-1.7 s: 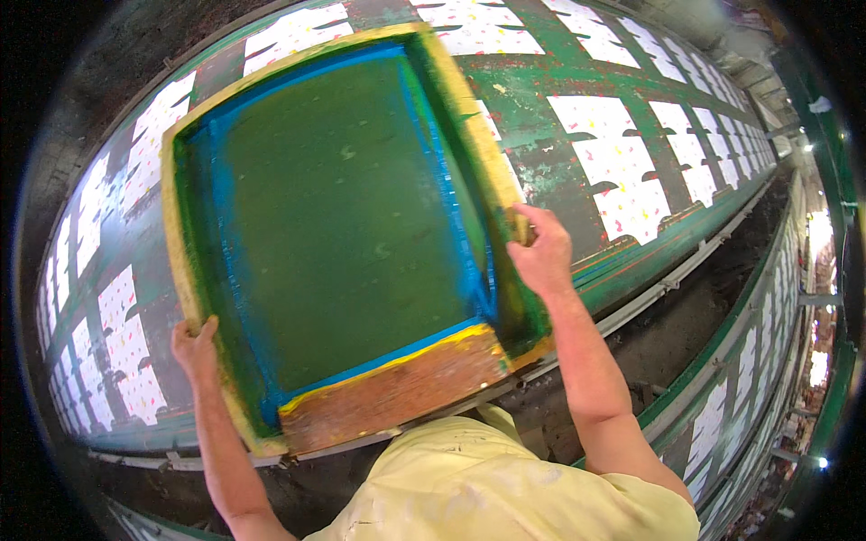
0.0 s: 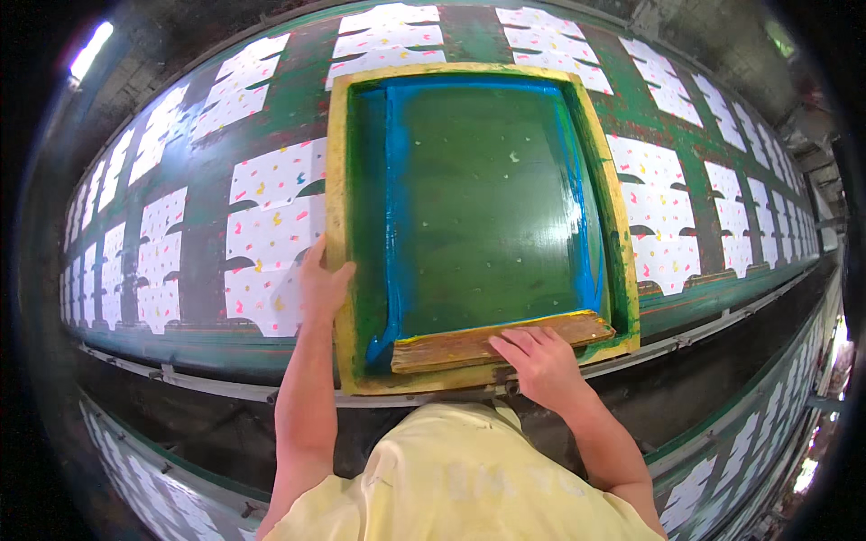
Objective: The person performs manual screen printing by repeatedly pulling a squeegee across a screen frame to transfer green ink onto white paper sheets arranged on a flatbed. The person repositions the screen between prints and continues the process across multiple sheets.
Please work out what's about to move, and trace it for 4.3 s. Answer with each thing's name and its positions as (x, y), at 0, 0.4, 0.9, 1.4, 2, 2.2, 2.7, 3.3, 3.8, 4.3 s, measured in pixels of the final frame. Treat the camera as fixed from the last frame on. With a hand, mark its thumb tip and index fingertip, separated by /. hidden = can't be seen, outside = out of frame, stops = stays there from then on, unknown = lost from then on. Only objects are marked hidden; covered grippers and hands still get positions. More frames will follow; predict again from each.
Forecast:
yellow wooden screen frame with green mesh: (480, 216) (483, 211) (479, 211) (470, 202) (468, 197) (473, 203) (482, 221) (486, 211) stops
wooden squeegee with yellow blade: (503, 344) (512, 342) (503, 318) (488, 136) (485, 83) (489, 114) (510, 284) (504, 344) stops
left hand: (345, 269)/(321, 239) (356, 255)/(333, 225) (355, 254)/(329, 227) (342, 257)/(325, 237) (334, 265)/(321, 243) (337, 260)/(321, 240) (348, 241)/(327, 224) (340, 238)/(327, 229) (334, 230)/(314, 241) (339, 247)/(319, 249)
right hand: (524, 367)/(504, 349) (523, 351)/(499, 335) (507, 323)/(491, 307) (493, 138)/(471, 127) (484, 85)/(475, 80) (491, 115)/(481, 113) (510, 291)/(496, 281) (498, 385)/(498, 353) (612, 281)/(626, 254) (612, 267)/(625, 238)

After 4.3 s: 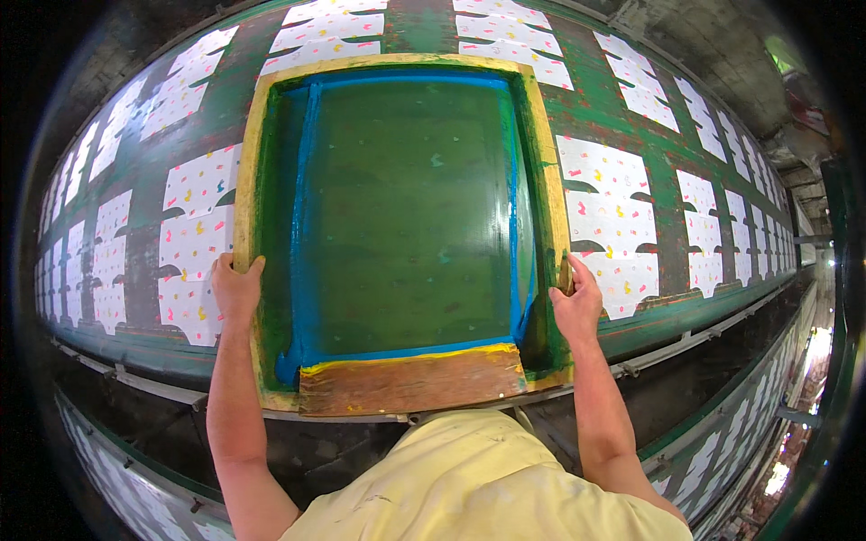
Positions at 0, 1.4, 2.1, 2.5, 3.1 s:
yellow wooden screen frame with green mesh: (406, 223) (602, 221) (579, 227) (594, 227) (607, 232)
wooden squeegee with yellow blade: (413, 381) (413, 381) (580, 357) (604, 333) (621, 347)
left hand: (257, 261)/(239, 263) (476, 255)/(456, 250) (478, 268)/(456, 233) (490, 260)/(463, 230) (501, 254)/(473, 224)
right hand: (549, 291)/(568, 258) (675, 280)/(683, 258) (646, 358)/(647, 338) (627, 346)/(616, 335) (629, 351)/(616, 341)

